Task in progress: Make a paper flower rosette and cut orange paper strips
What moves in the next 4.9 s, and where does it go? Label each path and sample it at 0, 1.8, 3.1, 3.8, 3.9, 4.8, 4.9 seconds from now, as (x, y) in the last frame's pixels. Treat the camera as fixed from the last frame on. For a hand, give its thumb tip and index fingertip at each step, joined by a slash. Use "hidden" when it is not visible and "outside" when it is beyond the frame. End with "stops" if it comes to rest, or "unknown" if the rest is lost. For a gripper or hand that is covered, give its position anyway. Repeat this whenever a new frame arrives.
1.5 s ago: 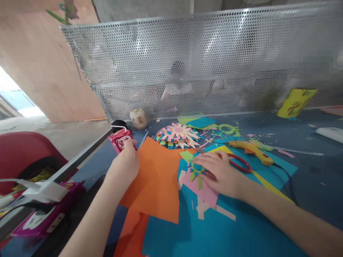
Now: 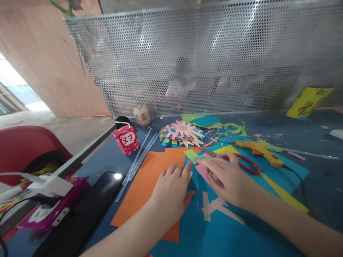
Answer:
green and blue paper rosette: (199, 163) (205, 165) (201, 170) (201, 173) (204, 175) stops
short pale pink paper strip: hidden hidden (182, 160) (184, 159) (186, 159) (190, 161) (193, 161)
small pink paper sheet: (206, 173) (219, 181) (217, 193) stops
right hand: (208, 172)/(197, 164) (214, 163)/(205, 155) (208, 169)/(203, 156) (206, 170)/(203, 156) (205, 170)/(203, 155) (205, 175)/(199, 161) (205, 173)/(200, 160)

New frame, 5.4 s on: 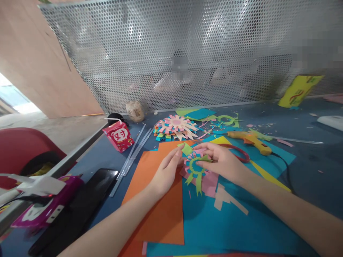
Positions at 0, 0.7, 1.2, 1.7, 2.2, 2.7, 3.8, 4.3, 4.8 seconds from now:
orange paper sheet: (160, 203) (160, 203) (160, 203) (160, 203) (160, 203) (157, 198) (158, 200) (156, 156) (156, 142)
green and blue paper rosette: (196, 166) (196, 167) (197, 167) (200, 158) (199, 151) (202, 155) stops
red and yellow scissors: (232, 151) (232, 151) (232, 151) (232, 151) (232, 151) (224, 157) (224, 136) (220, 133) (219, 138)
short pale pink paper strip: hidden hidden (183, 152) (183, 163) (210, 190) stops
left hand: (185, 149)/(187, 146) (185, 152)/(185, 144) (183, 155)/(172, 140) (184, 157)/(178, 149) (179, 158)/(174, 151) (165, 161)/(147, 142) (189, 203)/(170, 154) (164, 145)/(162, 144) (160, 136)/(152, 127)
right hand: (196, 163)/(193, 150) (196, 164)/(195, 151) (197, 163)/(193, 152) (201, 150)/(200, 147) (207, 149)/(201, 141) (215, 150)/(219, 146) (235, 140)/(228, 131) (228, 141)/(230, 123) (212, 148)/(214, 134)

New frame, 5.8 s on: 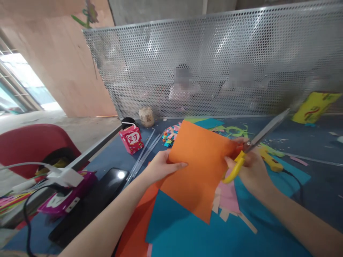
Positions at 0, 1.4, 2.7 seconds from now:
orange paper sheet: (196, 168) (155, 124) (156, 126)
red and yellow scissors: (245, 150) hidden (228, 161)
left hand: (188, 163)/(188, 158) (155, 138)/(154, 133) (157, 138)/(155, 134)

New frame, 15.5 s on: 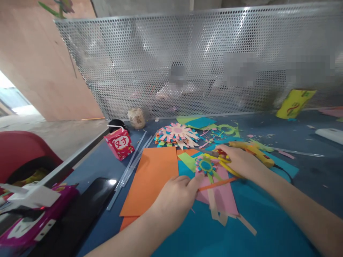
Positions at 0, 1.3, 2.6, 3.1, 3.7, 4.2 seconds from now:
red and yellow scissors: (219, 157) (217, 157) (240, 135) (242, 134) (244, 132) (246, 129)
thin orange paper strip: (214, 185) (196, 166) hidden hidden hidden hidden
left hand: (193, 191)/(203, 176) (192, 185)/(196, 169) (214, 157)/(221, 148) (213, 156)/(218, 144) (220, 159)/(214, 141) (222, 149)/(213, 132)
right hand: (220, 158)/(215, 152) (219, 162)/(212, 153) (234, 137)/(236, 127) (237, 135)/(239, 125) (240, 135)/(241, 124) (243, 135)/(243, 124)

